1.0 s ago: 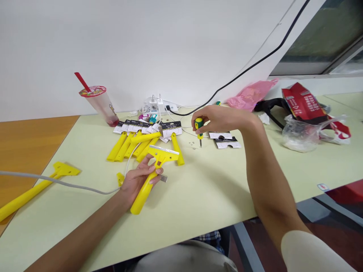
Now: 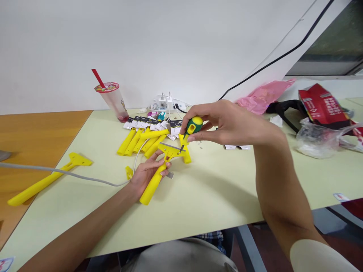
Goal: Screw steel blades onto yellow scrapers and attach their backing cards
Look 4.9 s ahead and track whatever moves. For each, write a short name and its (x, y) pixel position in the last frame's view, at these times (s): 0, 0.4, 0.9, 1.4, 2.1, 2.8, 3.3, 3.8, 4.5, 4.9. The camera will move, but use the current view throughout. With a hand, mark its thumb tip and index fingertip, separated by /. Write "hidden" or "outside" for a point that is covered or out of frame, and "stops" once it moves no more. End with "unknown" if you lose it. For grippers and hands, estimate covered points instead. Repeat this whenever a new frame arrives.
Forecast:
green and yellow screwdriver: (196, 130) (187, 132) (187, 132) (187, 132) (181, 133) (181, 133) (180, 132) (180, 135) (178, 127) (177, 130)

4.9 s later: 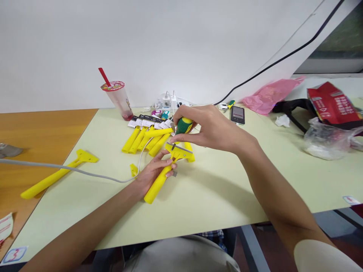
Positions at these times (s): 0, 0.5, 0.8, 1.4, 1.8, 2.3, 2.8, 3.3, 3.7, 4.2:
green and yellow screwdriver: (182, 128) (180, 130) (177, 133) (174, 134) (173, 134) (173, 134) (175, 132) (181, 136) (195, 125) (191, 127)
right hand: (172, 140)/(175, 127) (170, 140)/(172, 130) (175, 141)/(162, 135) (170, 142)/(161, 137) (171, 141)/(161, 135) (172, 142)/(159, 133) (165, 141)/(168, 131) (162, 138)/(175, 127) (174, 124)/(187, 121) (173, 128)/(184, 124)

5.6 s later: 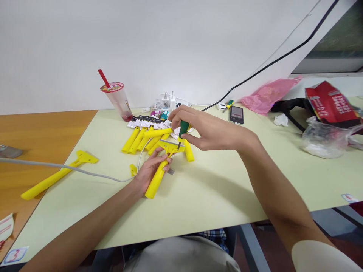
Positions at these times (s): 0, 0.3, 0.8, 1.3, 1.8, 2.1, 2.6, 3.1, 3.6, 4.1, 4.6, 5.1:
green and yellow screwdriver: (183, 129) (185, 130) (184, 132) (185, 132) (188, 130) (188, 132) (229, 131) outside (249, 127) (248, 114) (201, 83) (197, 92)
yellow scraper: (161, 169) (161, 170) (161, 169) (160, 169) (158, 168) (159, 169) (166, 166) (200, 139) (174, 103) (159, 94) (82, 44) (134, 69)
black and white backing card: (233, 132) (233, 132) (233, 132) (233, 132) (233, 132) (233, 132) (233, 132) (233, 132) (229, 132) (229, 118) (151, 72) (159, 99)
left hand: (169, 156)/(162, 148) (168, 156)/(162, 149) (168, 156)/(162, 148) (168, 156)/(161, 148) (165, 153)/(158, 147) (166, 154)/(158, 148) (178, 149)/(167, 137) (217, 121)/(197, 112) (195, 101)/(191, 90) (166, 95)/(177, 75) (59, 14)/(64, 16) (129, 56)/(125, 50)
right hand: (182, 137)/(174, 133) (181, 138)/(177, 134) (180, 140)/(175, 136) (181, 140)/(177, 135) (175, 139)/(187, 132) (173, 141)/(187, 132) (209, 131)/(230, 126) (347, 94)/(357, 104) (231, 129)/(246, 132) (232, 116)/(243, 119) (178, 92)/(188, 98) (177, 101)/(193, 104)

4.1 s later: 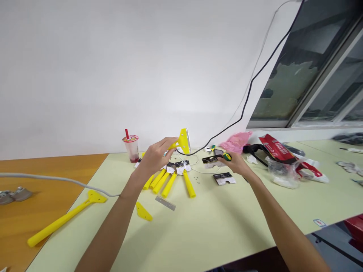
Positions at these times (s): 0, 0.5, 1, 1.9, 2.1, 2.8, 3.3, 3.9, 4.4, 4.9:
green and yellow screwdriver: (224, 156) (193, 144) (191, 147) (190, 146) (192, 146) (194, 143) (191, 149) (184, 148) (182, 149) (179, 157)
yellow scraper: (172, 147) (143, 130) (160, 137) (176, 161) (177, 161) (181, 166) (179, 158) (176, 156) (179, 160) (173, 163)
black and white backing card: (212, 159) (173, 143) (171, 153) (168, 154) (169, 151) (171, 150) (167, 145) (164, 141) (165, 143) (164, 145)
left hand: (175, 148)/(181, 139) (142, 124)/(139, 121) (161, 133)/(157, 129) (175, 151)/(172, 154) (175, 152)/(172, 153) (179, 154)/(175, 149) (172, 150)/(167, 145) (163, 139)/(164, 128) (170, 141)/(166, 136) (167, 139)/(162, 135)
right hand: (214, 158)/(223, 160) (183, 148)/(187, 150) (181, 151)/(190, 152) (180, 149)/(185, 150) (180, 149)/(184, 150) (181, 143)/(187, 146) (180, 149)/(178, 153) (171, 146)/(170, 150) (167, 151)/(173, 152) (167, 162)/(169, 166)

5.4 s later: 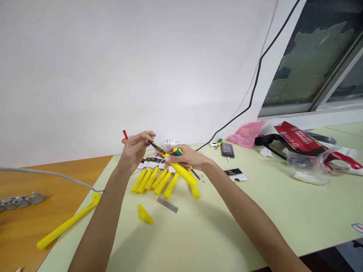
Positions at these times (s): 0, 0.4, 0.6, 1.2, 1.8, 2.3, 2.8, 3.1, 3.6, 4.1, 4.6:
green and yellow screwdriver: (179, 153) (192, 164) (207, 177) (202, 175) (212, 178) (219, 170) (224, 166) (213, 162) (183, 188) (171, 191) (190, 177)
yellow scraper: (177, 165) (187, 174) (202, 188) (195, 186) (193, 191) stops
yellow scraper: (70, 222) (70, 222) (70, 222) (70, 222) (75, 218) (92, 222) (157, 234) (167, 235) (152, 225) (142, 217) (149, 211)
black and white backing card: (158, 149) (170, 156) (189, 167) (191, 167) (194, 171) stops
steel blade: (167, 205) (167, 205) (167, 205) (167, 205) (167, 205) (167, 205) (167, 205) (167, 205) (167, 205) (170, 195) (174, 185)
left hand: (153, 140)/(152, 142) (163, 147)/(165, 153) (186, 164)/(185, 158) (188, 176)/(192, 170) (107, 202)/(97, 200) (113, 201)/(109, 189) (161, 207)/(159, 207) (173, 206)/(171, 205) (164, 193)/(161, 197) (147, 188)/(152, 179) (146, 178)/(158, 179)
right hand: (165, 161)/(163, 159) (175, 170)/(180, 162) (191, 176)/(196, 175) (189, 176)/(195, 178) (196, 170)/(202, 174) (222, 152)/(221, 164) (230, 153)/(226, 162) (213, 159)/(215, 158) (175, 201)/(182, 197) (172, 207)/(173, 200) (177, 190)/(187, 184)

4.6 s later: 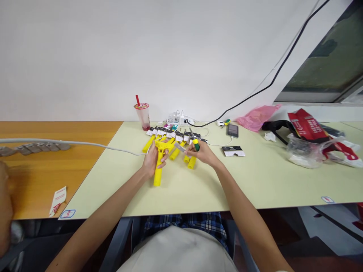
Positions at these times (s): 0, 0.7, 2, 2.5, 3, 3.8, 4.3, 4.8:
green and yellow screwdriver: (195, 144) (199, 141) (173, 155) (156, 155) (198, 136) (201, 141) (198, 144) (197, 144)
yellow scraper: (159, 162) (169, 169) (149, 158) (142, 156) (164, 169) (176, 171) stops
steel blade: (180, 148) (181, 144) (148, 135) (138, 133) (171, 148) (182, 153) (182, 154) (178, 151)
yellow clamp plate: (157, 167) (157, 167) (157, 167) (170, 154) (183, 140) (184, 145) (181, 149) (179, 149)
left hand: (158, 139)/(167, 142) (177, 156)/(178, 155) (149, 134)/(152, 144) (138, 131)/(141, 142) (172, 146)/(172, 156) (184, 152)/(183, 156) (183, 153)/(183, 154) (181, 151)/(181, 154)
right hand: (183, 153)/(192, 150) (184, 145)/(196, 146) (165, 160)/(170, 158) (153, 167)/(157, 160) (184, 143)/(194, 140) (187, 144)/(198, 143) (183, 146)/(194, 147) (182, 147)/(193, 148)

